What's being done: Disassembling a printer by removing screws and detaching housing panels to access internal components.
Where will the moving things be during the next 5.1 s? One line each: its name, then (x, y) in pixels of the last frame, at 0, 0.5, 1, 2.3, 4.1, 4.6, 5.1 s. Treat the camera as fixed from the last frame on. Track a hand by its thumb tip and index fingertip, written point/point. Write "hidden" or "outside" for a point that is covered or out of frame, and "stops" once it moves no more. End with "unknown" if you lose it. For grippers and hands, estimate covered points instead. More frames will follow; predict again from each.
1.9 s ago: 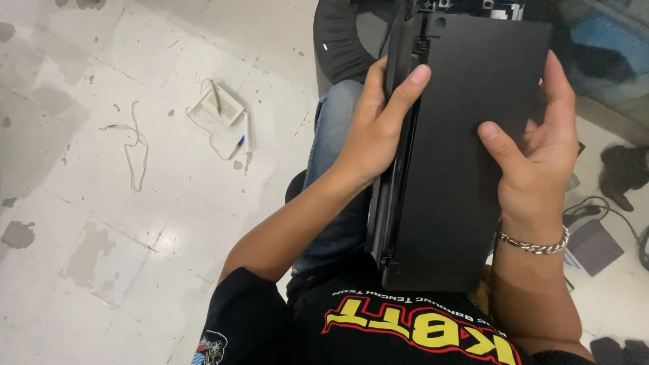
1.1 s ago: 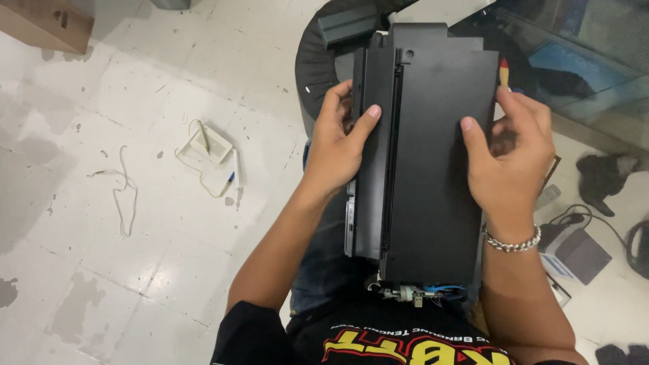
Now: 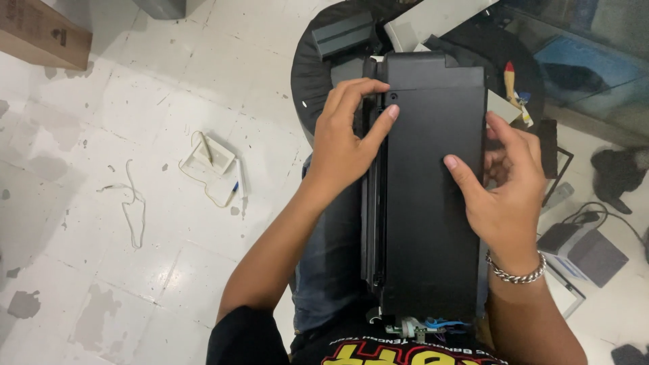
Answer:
black printer body: (416, 191) (418, 183) (425, 192) (416, 173) (414, 236) (422, 199) (428, 184)
black printer cover panel: (430, 201) (428, 196) (435, 204) (428, 189) (429, 231) (438, 201) (455, 198)
left hand: (394, 111)/(386, 89) (394, 104)/(385, 89) (399, 106)/(389, 90) (394, 108)/(381, 90) (402, 296)/(395, 272) (433, 304)/(454, 275) (451, 301)/(469, 274)
right hand: (450, 159)/(492, 114) (453, 161)/(490, 119) (469, 156)/(495, 124) (457, 146)/(488, 102) unknown

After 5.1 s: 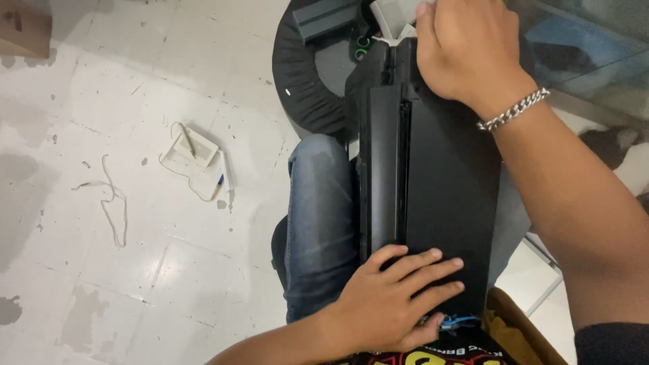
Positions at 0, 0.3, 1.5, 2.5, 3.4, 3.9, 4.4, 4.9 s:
black printer body: (418, 182) (407, 176) (420, 139) (442, 138) (477, 120) (472, 130) (483, 145) (477, 147)
black printer cover panel: (446, 198) (454, 195) (501, 150) (499, 165) (518, 151) (509, 161) (519, 178) (511, 181)
left hand: (443, 306)/(461, 277) (423, 133)/(396, 74) (494, 202)/(487, 157) (507, 109)/(508, 27) (499, 111)/(501, 28) (493, 96)/(507, 32) (488, 88)/(511, 35) (471, 90)/(497, 40)

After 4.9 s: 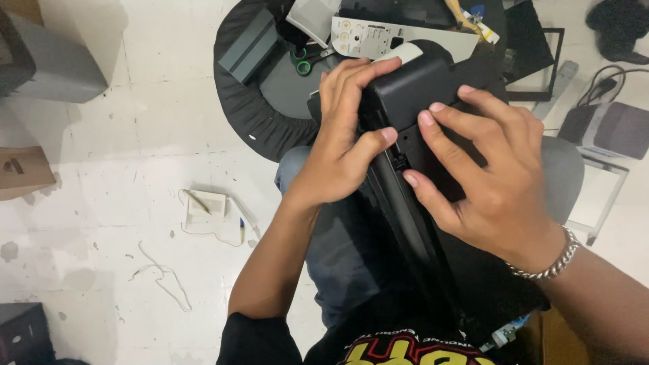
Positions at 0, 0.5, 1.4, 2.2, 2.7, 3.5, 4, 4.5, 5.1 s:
black printer body: (421, 193) (422, 196) (395, 204) (376, 190) (365, 201) (389, 187) (409, 207) (423, 224) (390, 232)
black printer cover panel: (469, 223) (469, 226) (466, 222) (446, 196) (430, 221) (434, 211) (451, 222) (458, 234) (476, 258)
left hand: (391, 132)/(394, 68) (390, 131)/(396, 70) (395, 150)/(376, 86) (478, 297)/(497, 249) (382, 145)/(352, 80) (382, 132)/(375, 67) (362, 127)/(372, 64) (400, 201)/(343, 139) (405, 223)/(401, 181)
right hand: (406, 169)/(423, 123) (410, 175)/(435, 118) (420, 152)/(458, 100) (453, 116)/(456, 104) (418, 135)/(432, 109) (392, 175)/(399, 116) (447, 214)/(508, 143) (489, 221)/(507, 180) (477, 343)/(494, 260)

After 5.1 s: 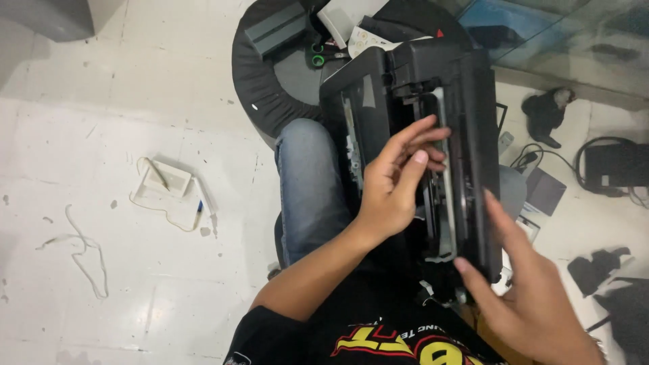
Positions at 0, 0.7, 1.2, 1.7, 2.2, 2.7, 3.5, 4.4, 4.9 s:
black printer body: (406, 162) (389, 161) (390, 156) (396, 149) (396, 149) (387, 144) (361, 149) (414, 169) (425, 165)
black printer cover panel: (475, 182) (459, 171) (442, 168) (439, 158) (445, 159) (447, 161) (410, 157) (441, 178) (442, 174)
left hand: (423, 150)/(428, 114) (422, 94)/(428, 60) (407, 95)/(431, 69) (412, 82)/(416, 63) (414, 87)/(399, 47) (424, 186)/(423, 143) (398, 226)/(394, 168) (405, 100)/(394, 67) (401, 92)/(394, 74)
right hand: (461, 265)/(485, 191) (448, 259)/(457, 195) (422, 215)/(440, 162) (433, 87)/(448, 54) (436, 82)/(447, 60) (450, 86)/(448, 59) (396, 151)/(401, 101) (409, 62)/(424, 36) (410, 78)/(434, 47)

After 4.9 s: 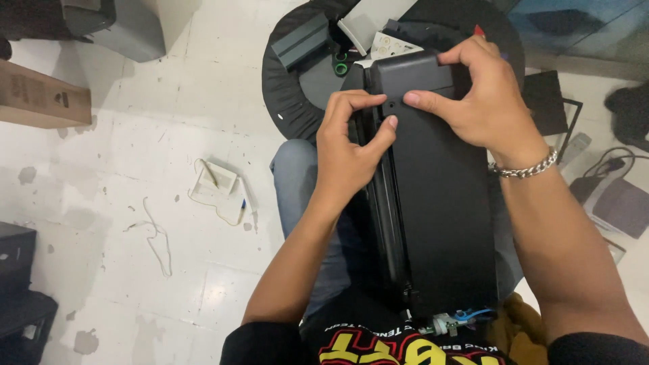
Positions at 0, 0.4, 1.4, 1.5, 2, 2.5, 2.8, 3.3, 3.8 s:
black printer body: (421, 193) (416, 194) (399, 193) (401, 191) (411, 194) (403, 201) (387, 197) (407, 224) (409, 234)
black printer cover panel: (439, 203) (436, 204) (416, 200) (418, 199) (429, 201) (418, 206) (402, 202) (418, 215) (420, 223)
left hand: (390, 120)/(382, 103) (386, 121)/(378, 99) (360, 102)/(326, 44) (367, 103)/(360, 54) (374, 105)/(373, 62) (362, 107)/(359, 66) (340, 105)/(332, 69) unknown
right hand: (410, 101)/(440, 66) (406, 99)/(438, 67) (378, 103)/(409, 69) (379, 104)/(410, 70) (429, 31)/(434, 33) unknown

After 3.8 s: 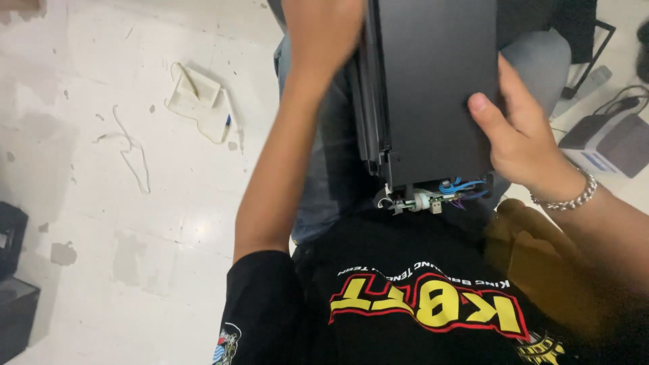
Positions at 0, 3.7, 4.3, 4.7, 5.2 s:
black printer body: (421, 96) (403, 53) (393, 49) (393, 48) (399, 37)
black printer cover panel: (436, 81) (497, 38) (433, 31) (419, 49) (422, 46)
right hand: (476, 98)/(475, 45) (576, 188)/(609, 152) (416, 196)/(410, 162) (387, 198)/(375, 157) (454, 68)/outside

